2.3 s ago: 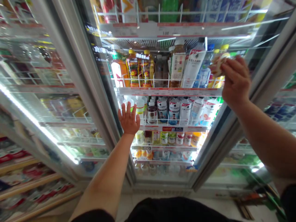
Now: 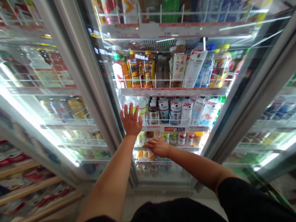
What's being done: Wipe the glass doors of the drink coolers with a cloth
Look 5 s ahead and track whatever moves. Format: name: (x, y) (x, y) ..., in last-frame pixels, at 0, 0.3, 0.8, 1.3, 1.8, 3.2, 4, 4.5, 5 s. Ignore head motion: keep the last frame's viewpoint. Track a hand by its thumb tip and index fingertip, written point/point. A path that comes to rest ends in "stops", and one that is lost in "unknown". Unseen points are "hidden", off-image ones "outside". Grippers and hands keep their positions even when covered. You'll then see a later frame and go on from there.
pink and beige patterned cloth: (148, 144) (164, 150) (184, 135) (208, 117) (225, 78) (148, 100) (151, 117) (162, 109) (140, 115)
left hand: (140, 116)/(138, 106) (140, 116)/(138, 106) (140, 116)/(137, 106) (140, 116)/(137, 106) (140, 116)/(138, 107) (140, 116)/(138, 107) (149, 122)/(155, 118) (156, 112)/(159, 107) (141, 120)/(144, 112)
right hand: (149, 150)/(144, 148) (166, 153)/(160, 151) (190, 141)/(182, 137) (214, 124)/(212, 117) (228, 91)/(229, 77) (148, 105)/(137, 101) (189, 100)/(189, 85) (190, 102)/(191, 88) (190, 102)/(191, 88)

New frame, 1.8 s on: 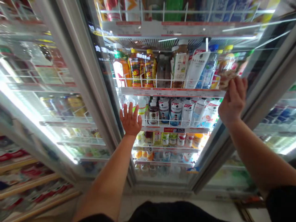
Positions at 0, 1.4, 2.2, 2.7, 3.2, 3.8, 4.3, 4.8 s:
pink and beige patterned cloth: (228, 79) (147, 99) (150, 116) (161, 109) (139, 114) (125, 98) (115, 81) (122, 108)
left hand: (139, 116)/(137, 106) (140, 116)/(138, 107) (148, 122)/(155, 118) (156, 112)/(159, 107) (140, 119)/(143, 111) (136, 109)/(134, 99) (127, 97)/(118, 83) (134, 121)/(128, 111)
right hand: (230, 92)/(232, 78) (148, 105)/(136, 100) (190, 100)/(190, 85) (190, 102)/(192, 89) stops

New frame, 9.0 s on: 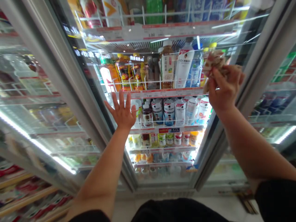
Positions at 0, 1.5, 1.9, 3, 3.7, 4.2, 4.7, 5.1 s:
pink and beige patterned cloth: (215, 64) (183, 104) (161, 113) (142, 106) (128, 96) (115, 111) (126, 72) (140, 72)
left hand: (135, 106)/(129, 94) (136, 118)/(130, 107) (135, 118)/(130, 107) (135, 118)/(130, 108) (130, 121)/(121, 111) (130, 124)/(117, 115) stops
right hand: (208, 84)/(210, 72) (184, 116)/(180, 107) (167, 123)/(158, 117) (149, 118)/(139, 109) (139, 110)/(124, 102) (125, 117)/(111, 112) (139, 95)/(124, 82) (151, 94)/(139, 84)

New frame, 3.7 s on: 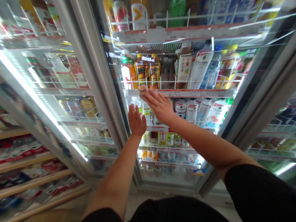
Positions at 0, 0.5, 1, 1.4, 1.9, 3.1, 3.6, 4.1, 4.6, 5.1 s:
pink and beige patterned cloth: (145, 93) (132, 105) (147, 70) (160, 70) (181, 73) (220, 100) (196, 133) (172, 128) (163, 114) (154, 111)
left hand: (144, 116)/(137, 106) (144, 119)/(133, 110) stops
right hand: (154, 106)/(141, 98) (141, 112)/(129, 106) (156, 92)/(144, 80) (167, 92)/(157, 81) (183, 94)/(176, 81) (213, 116)/(216, 106) (204, 139)/(195, 135) (181, 135)/(171, 130) (172, 127)/(163, 120) (161, 125)/(152, 118)

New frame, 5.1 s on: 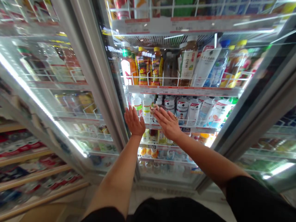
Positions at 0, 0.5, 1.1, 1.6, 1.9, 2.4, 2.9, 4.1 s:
pink and beige patterned cloth: (155, 109) (164, 122) (185, 137) (221, 121) (230, 114) (232, 63) (191, 67) (129, 80)
right hand: (163, 123)/(153, 116) (171, 133)/(162, 128) (193, 143)/(184, 140) (214, 133)/(217, 125) (219, 124)/(226, 113) (217, 88)/(224, 70) (185, 93)/(185, 76) (139, 100)/(128, 89)

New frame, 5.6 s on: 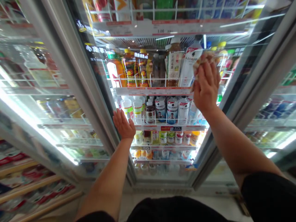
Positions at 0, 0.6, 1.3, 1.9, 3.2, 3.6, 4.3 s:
pink and beige patterned cloth: (204, 63) (219, 96) (212, 123) (185, 120) (134, 117) (136, 119) (129, 135)
left hand: (131, 120)/(121, 110) (131, 120)/(122, 110) (131, 120)/(122, 110) (131, 120)/(122, 111) (130, 120)/(122, 111) (144, 136)/(139, 123) (137, 137)/(129, 129)
right hand: (196, 86)/(197, 70) (208, 109)/(217, 97) (201, 133)/(208, 126) (181, 131)/(181, 122) (139, 129)/(130, 121) (146, 135)/(143, 120) (176, 127)/(177, 118)

